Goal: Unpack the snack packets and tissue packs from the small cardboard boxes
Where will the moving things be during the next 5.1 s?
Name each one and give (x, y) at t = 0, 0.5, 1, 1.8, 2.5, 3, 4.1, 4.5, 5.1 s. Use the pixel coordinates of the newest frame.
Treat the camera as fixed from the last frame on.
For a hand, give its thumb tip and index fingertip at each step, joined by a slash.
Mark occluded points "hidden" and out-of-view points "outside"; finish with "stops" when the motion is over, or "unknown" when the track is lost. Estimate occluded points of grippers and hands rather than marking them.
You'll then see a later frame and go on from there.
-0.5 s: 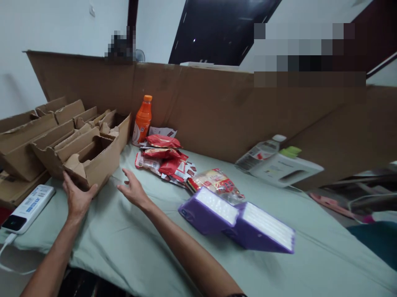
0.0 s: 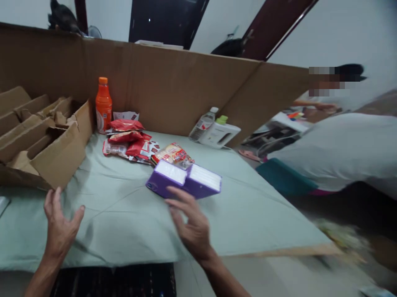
purple tissue pack: (203, 181) (195, 180) (143, 173) (155, 163) (155, 163) stops
purple tissue pack: (166, 179) (167, 177) (117, 170) (130, 169) (129, 161) stops
left hand: (81, 203)/(58, 186) (162, 192)/(156, 170) (117, 179)/(108, 171) (119, 179)/(116, 171) (122, 187)/(119, 168) (130, 202)/(131, 180) (130, 204)/(132, 186) (130, 204)/(132, 188) (122, 209)/(124, 195)
right hand: (171, 208)/(162, 203) (192, 192)/(193, 176) (146, 186)/(149, 169) (158, 175)/(160, 165) (159, 177)/(159, 172) (158, 175)/(158, 173) (164, 161)/(162, 152) (166, 157)/(159, 155) (155, 164)/(153, 162)

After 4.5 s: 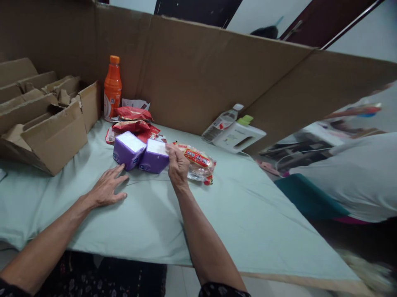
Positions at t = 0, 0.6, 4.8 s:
cardboard box with torn flaps: (53, 140) (53, 140) (116, 203)
left hand: (124, 195)/(129, 179) (114, 198)/(118, 184) (50, 240)/(77, 232)
right hand: (170, 150)/(163, 147) (157, 156)/(155, 154) unknown

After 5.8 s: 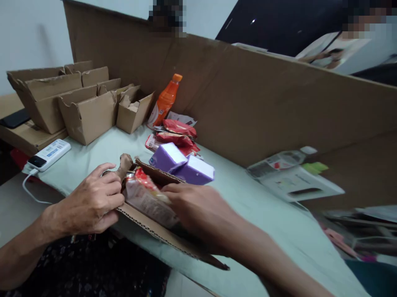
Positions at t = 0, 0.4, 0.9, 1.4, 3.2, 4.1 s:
cardboard box with torn flaps: (158, 210) (166, 202) (172, 196) (174, 194) (348, 244) (337, 208)
clear and red snack bag: (149, 196) (165, 202) (165, 202) (165, 202) hidden hidden
left hand: (116, 201)/(117, 209) (113, 198)/(127, 176) (127, 201)/(139, 194) (139, 188)/(146, 172) (182, 221)/(195, 212) (180, 228)/(188, 214)
right hand: (177, 202)/(166, 211) (189, 194)/(175, 189) (237, 218)/(220, 202) (200, 215)/(185, 204) (368, 260)/(389, 251) (369, 205)/(389, 207)

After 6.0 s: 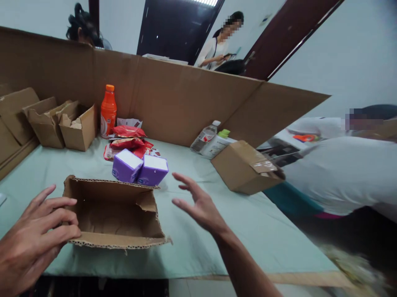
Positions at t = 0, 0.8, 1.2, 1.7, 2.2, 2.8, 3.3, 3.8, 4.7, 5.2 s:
taped cardboard box: (113, 213) (104, 221) (115, 225) (118, 219) (117, 215) (120, 217) (112, 213) (115, 211) (115, 213) (112, 211)
purple tissue pack: (153, 171) (121, 192) (92, 211) (90, 215) (90, 215) (90, 215) (90, 215) (90, 215) hidden hidden
purple tissue pack: (127, 166) (127, 166) (127, 166) (124, 166) (218, 180) (130, 214) (131, 215) (131, 215) hidden hidden
left hand: (59, 229)/(80, 237) (64, 236)/(82, 240) (71, 248)/(76, 251) (68, 244)/(73, 252) (71, 242)/(73, 251) (72, 244)/(72, 253) (63, 230)/(83, 217) (71, 227)/(85, 210) (81, 219)/(94, 202) (77, 215)/(93, 200)

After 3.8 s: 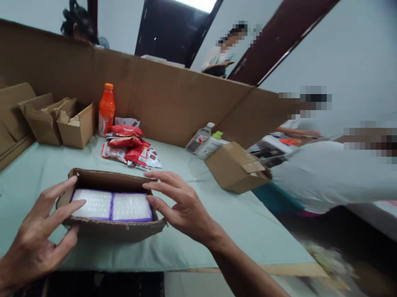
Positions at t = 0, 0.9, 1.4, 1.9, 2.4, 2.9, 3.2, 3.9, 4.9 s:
taped cardboard box: (115, 206) (89, 200) (111, 203) (209, 220) (284, 212) (246, 192) stops
small open cardboard box: (76, 125) (76, 125) (76, 125) (76, 125) (76, 125) (76, 125) (76, 125) (78, 136) (110, 199)
left hand: (71, 221)/(86, 204) (80, 214)/(94, 197) (77, 210)/(93, 195) (138, 216)/(149, 192) (129, 205)/(132, 197) (129, 213)/(134, 205) (106, 196)/(111, 184) (76, 131)/(72, 134) (60, 216)/(74, 201)
right hand: (150, 195)/(141, 191) (144, 222)/(134, 201) (134, 238)/(120, 201) (212, 249)/(200, 214) (302, 228)/(308, 217) (217, 206)/(216, 199) (117, 231)/(111, 212) (113, 235)/(106, 217) (141, 141)/(137, 131)

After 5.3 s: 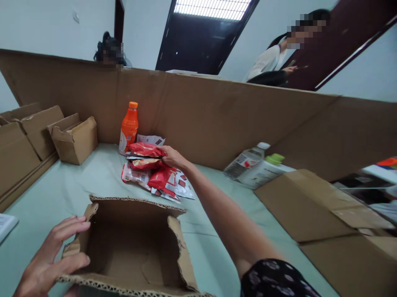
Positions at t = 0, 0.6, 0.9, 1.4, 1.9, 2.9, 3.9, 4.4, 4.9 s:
small open cardboard box: (133, 246) (130, 236) (129, 239) (129, 246) (129, 247) (149, 257) hidden hidden hidden
red snack packet: (146, 150) (210, 195) (212, 256) (208, 253) (331, 163) (132, 253) (145, 271) stops
left hand: (70, 273)/(90, 264) (75, 272)/(88, 261) (75, 275)/(87, 268) (65, 283)/(75, 284) (67, 281)/(79, 280) outside/(109, 290) unknown
right hand: (160, 155)/(155, 151) (239, 203)/(231, 207) (240, 266)/(222, 255) (205, 247)/(205, 243) (302, 260)/(295, 276) (142, 280)/(143, 293) (151, 157)/(152, 153) (149, 144)/(150, 140) unknown

